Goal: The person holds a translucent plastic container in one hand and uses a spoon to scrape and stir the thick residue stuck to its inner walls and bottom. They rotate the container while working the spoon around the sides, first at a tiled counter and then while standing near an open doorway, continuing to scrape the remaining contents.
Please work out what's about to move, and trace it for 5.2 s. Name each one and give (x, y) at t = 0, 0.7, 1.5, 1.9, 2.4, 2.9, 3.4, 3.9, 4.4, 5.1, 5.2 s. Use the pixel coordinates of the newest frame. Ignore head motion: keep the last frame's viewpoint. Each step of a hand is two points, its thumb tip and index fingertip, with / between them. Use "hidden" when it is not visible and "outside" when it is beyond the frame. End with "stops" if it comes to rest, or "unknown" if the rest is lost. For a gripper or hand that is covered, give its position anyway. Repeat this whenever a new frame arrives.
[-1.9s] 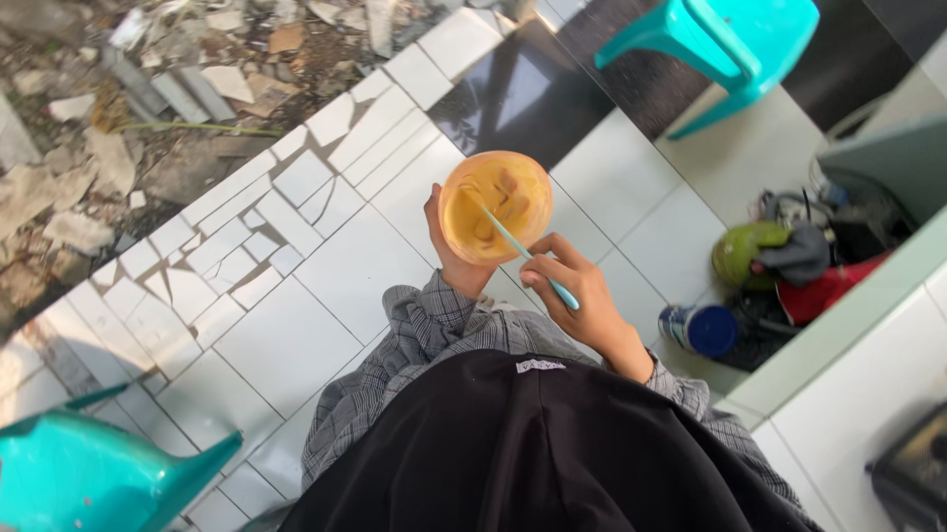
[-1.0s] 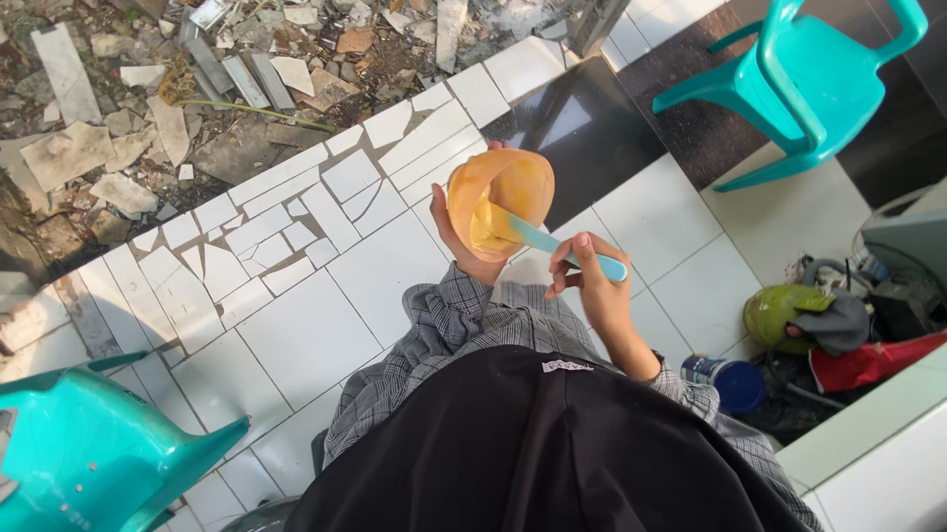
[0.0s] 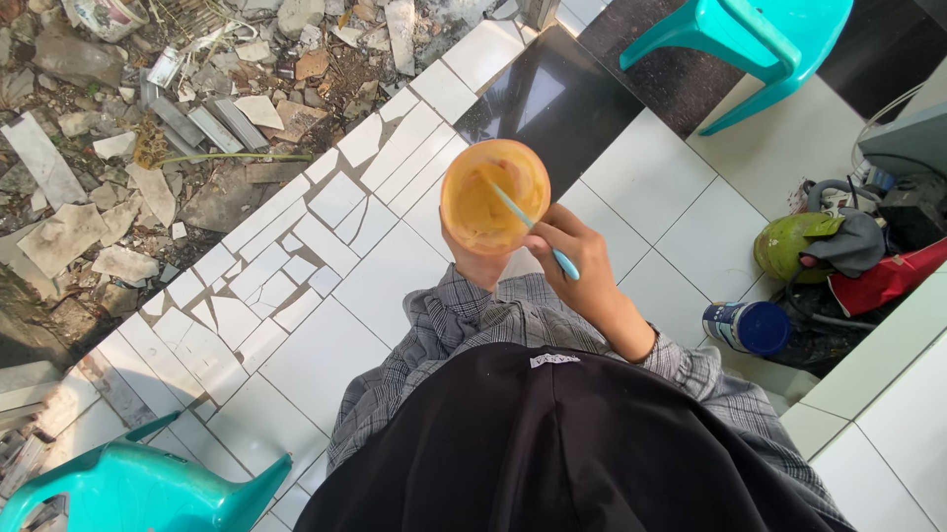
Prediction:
orange mixing bowl: (496, 197) (480, 189) (526, 192) (531, 200) (523, 193) (515, 196) (517, 194) (506, 153) (506, 171) stops
light blue plastic spatula: (533, 226) (529, 237) (555, 226) (605, 197) (579, 203) (572, 223) (541, 234) (546, 201) (529, 145) (553, 203) (554, 183)
left hand: (518, 227)/(482, 173) (429, 188)/(470, 165) (470, 166)/(521, 158) (470, 175)/(522, 166) (468, 175)/(513, 162) (456, 184)/(508, 165) (504, 202)/(500, 175) (465, 157)/(492, 140) (461, 140)/(503, 133) (442, 169)/(494, 149) (449, 165)/(494, 147)
right hand: (530, 243)/(527, 241) (518, 249)/(522, 247) (549, 266)/(542, 239) (611, 194)/(601, 202) (600, 196)/(563, 204) (560, 235)/(554, 227) (542, 235)/(540, 234) (533, 194)/(531, 206) (525, 175)/(514, 159) (566, 186)/(540, 207) (551, 176)/(544, 184)

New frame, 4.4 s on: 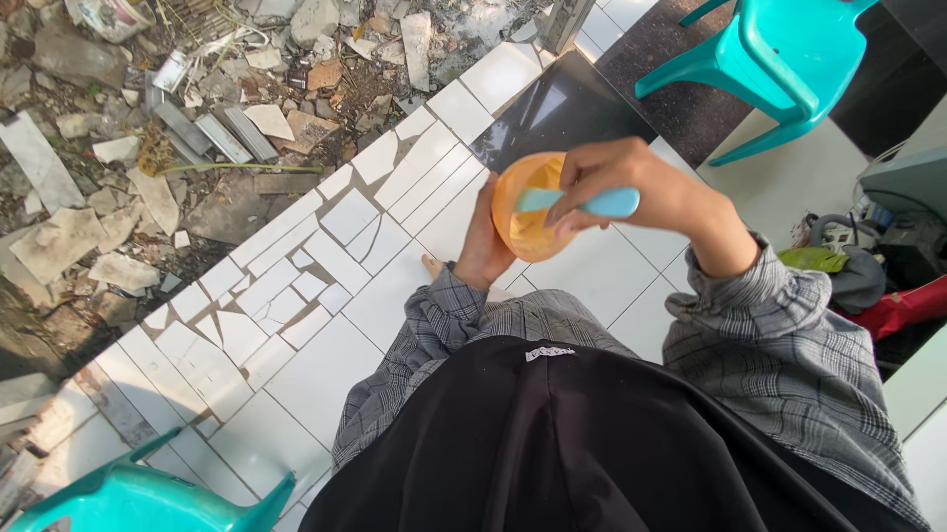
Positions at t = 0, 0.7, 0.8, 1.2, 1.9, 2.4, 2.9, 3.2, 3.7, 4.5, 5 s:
orange mixing bowl: (533, 207) (534, 211) (537, 208) (520, 194) (519, 199) (532, 199) (565, 229) (546, 208) (540, 206) (527, 202) (519, 214)
light blue plastic spatula: (574, 201) (584, 247) (590, 232) (575, 229) (574, 249) (576, 240) (633, 201) (617, 206) (614, 205) (597, 206) (588, 210)
left hand: (490, 175)/(530, 169) (469, 203)/(522, 185) (476, 200)/(521, 183) (473, 191)/(503, 171) (466, 194)/(504, 175) (518, 208)/(522, 175) (519, 196)/(556, 199) (490, 190)/(531, 182) (478, 193)/(514, 168) (461, 191)/(512, 173) (453, 192)/(506, 176)
right hand: (568, 230)/(558, 213) (598, 232)/(570, 249) (589, 226)/(578, 231) (558, 236)/(562, 237) (559, 242)/(563, 254) (565, 239)/(565, 248) (611, 204)/(605, 200) (612, 187)/(597, 201) (618, 183)/(594, 200) (599, 189)/(579, 202) (595, 186)/(576, 203)

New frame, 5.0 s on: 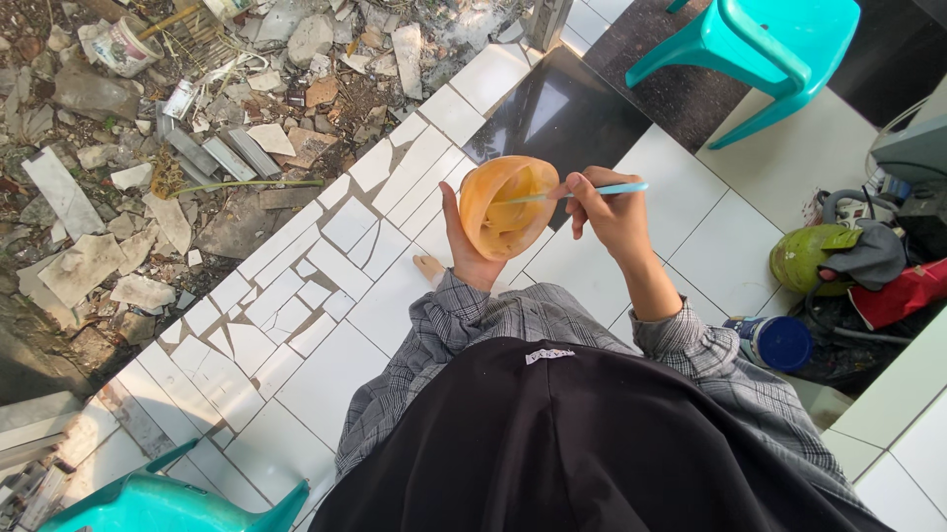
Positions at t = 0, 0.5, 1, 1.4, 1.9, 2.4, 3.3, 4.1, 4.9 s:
light blue plastic spatula: (571, 194) (583, 191) (580, 192) (568, 204) (579, 179) (592, 164) (583, 172) (567, 228) (576, 215)
right hand: (575, 169)/(559, 188) (585, 169)/(564, 188) (586, 175)/(563, 188) (575, 186)/(554, 199) (589, 162)/(566, 178) (604, 149)/(581, 164) (582, 154)/(563, 168) (575, 203)/(556, 216) (583, 202)/(565, 212)

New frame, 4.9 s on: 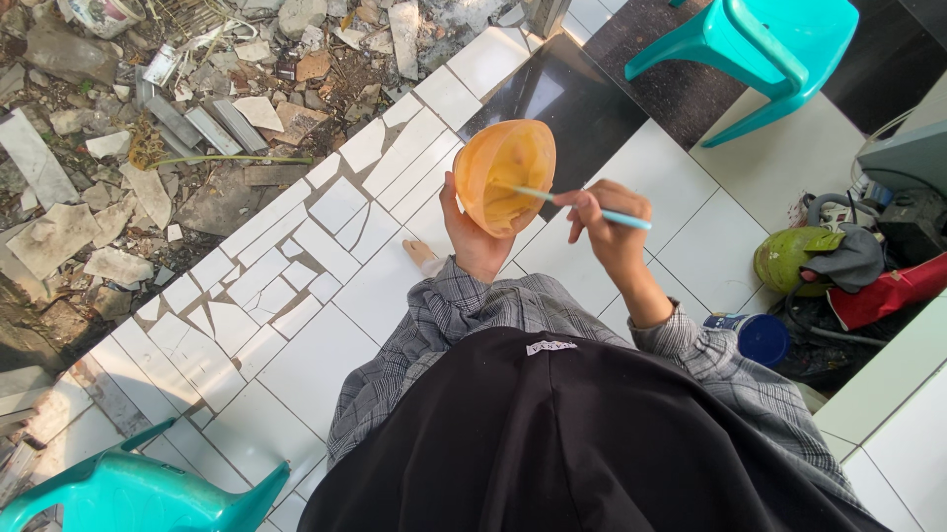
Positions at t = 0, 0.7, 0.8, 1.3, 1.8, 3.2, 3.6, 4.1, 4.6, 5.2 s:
orange mixing bowl: (505, 177) (525, 181) (517, 175) (519, 175) (513, 180) (525, 181) (519, 185) (517, 192) (522, 196) (528, 195)
light blue plastic spatula: (571, 205) (601, 180) (582, 208) (597, 180) (589, 180) (601, 171) (587, 200) (571, 221) (597, 188) (604, 183)
left hand: (443, 175)/(494, 149) (464, 172)/(523, 154) (456, 174)/(513, 149) (463, 183)/(509, 153) (457, 176)/(509, 153) (468, 173)/(515, 161) (457, 178)/(507, 165) (455, 173)/(514, 159) (468, 170)/(523, 159) (471, 174)/(521, 165)
right hand: (579, 192)/(560, 202) (598, 168)/(580, 179) (581, 194)/(563, 205) (601, 165)/(581, 176) (586, 164)/(571, 172) (603, 157)/(585, 167) (594, 183)/(576, 198) (579, 198)/(558, 215) (605, 167)/(588, 187) (607, 162)/(590, 179)

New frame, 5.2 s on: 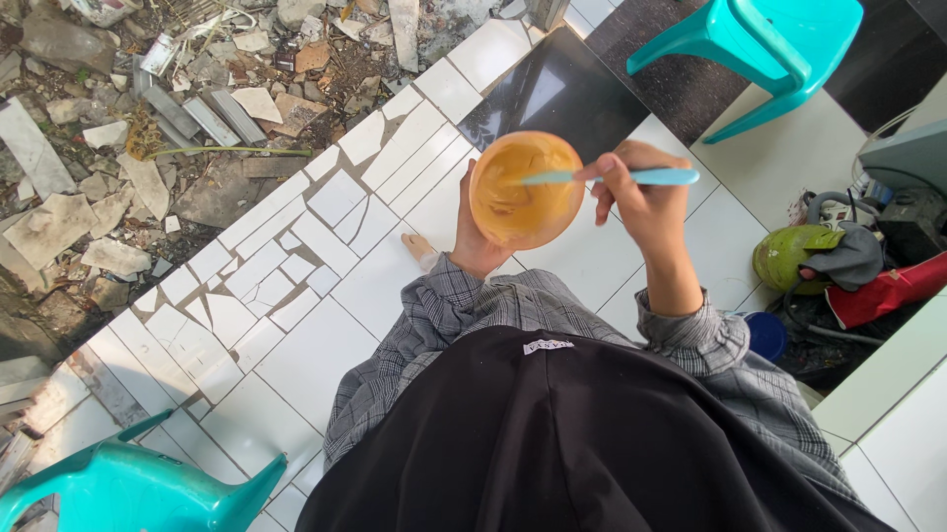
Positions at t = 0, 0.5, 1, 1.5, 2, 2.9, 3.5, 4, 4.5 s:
orange mixing bowl: (527, 189) (536, 190) (556, 201) (585, 216) (583, 217) (590, 210) (526, 181) (563, 216) (603, 229)
light blue plastic spatula: (604, 177) (603, 179) (619, 195) (671, 209) (654, 203) (673, 211) (584, 266) (649, 223) (688, 261)
left hand: (470, 168)/(521, 159) (473, 168)/(530, 164) (501, 170)/(560, 180) (537, 173)/(589, 192) (532, 179)/(583, 192) (538, 186)/(576, 176) (468, 180)/(505, 153) (508, 185)/(558, 178) (566, 180)/(615, 195)
right hand: (606, 156)/(589, 173) (611, 158)/(591, 177) (612, 175)/(596, 191) (659, 192)/(644, 202) (655, 193)/(638, 199) (669, 195)/(655, 200) (588, 267)/(566, 249) (635, 243)/(631, 207) (661, 262)/(671, 237)

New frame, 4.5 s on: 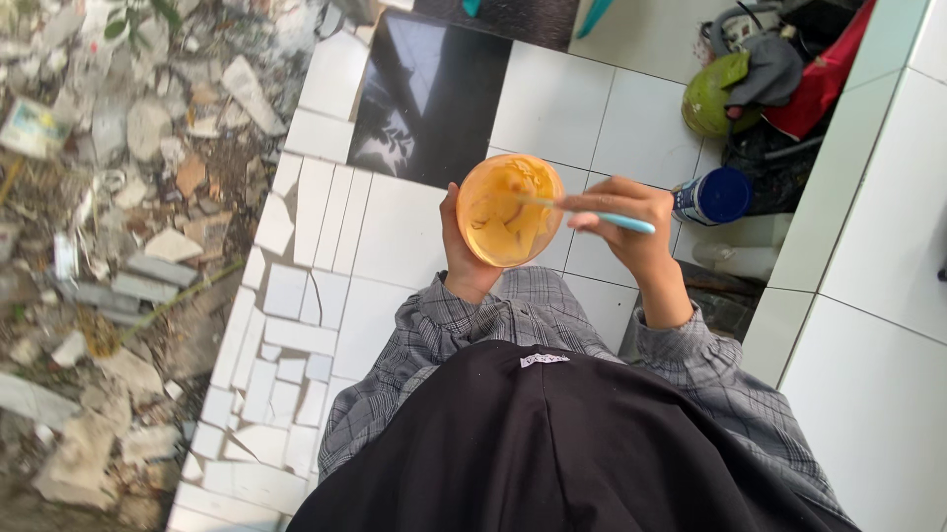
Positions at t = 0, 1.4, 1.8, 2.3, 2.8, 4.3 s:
orange mixing bowl: (509, 210) (693, 92) (751, 30) (805, 63) (814, 119) (934, 72)
light blue plastic spatula: (586, 213) (766, 120) (799, 60) (814, 62) (916, 102) (929, 51)
left hand: (449, 188)/(502, 172) (666, 24)/(706, 66) outside/(769, 13) outside/(822, 71) (855, 67)/(823, 133) outside
right hand: (562, 227)/(561, 197) (767, 105)/(773, 117) (797, 45)/(788, 59) (827, 53)/(813, 66) (910, 90)/(917, 91) (918, 50)/(937, 48)

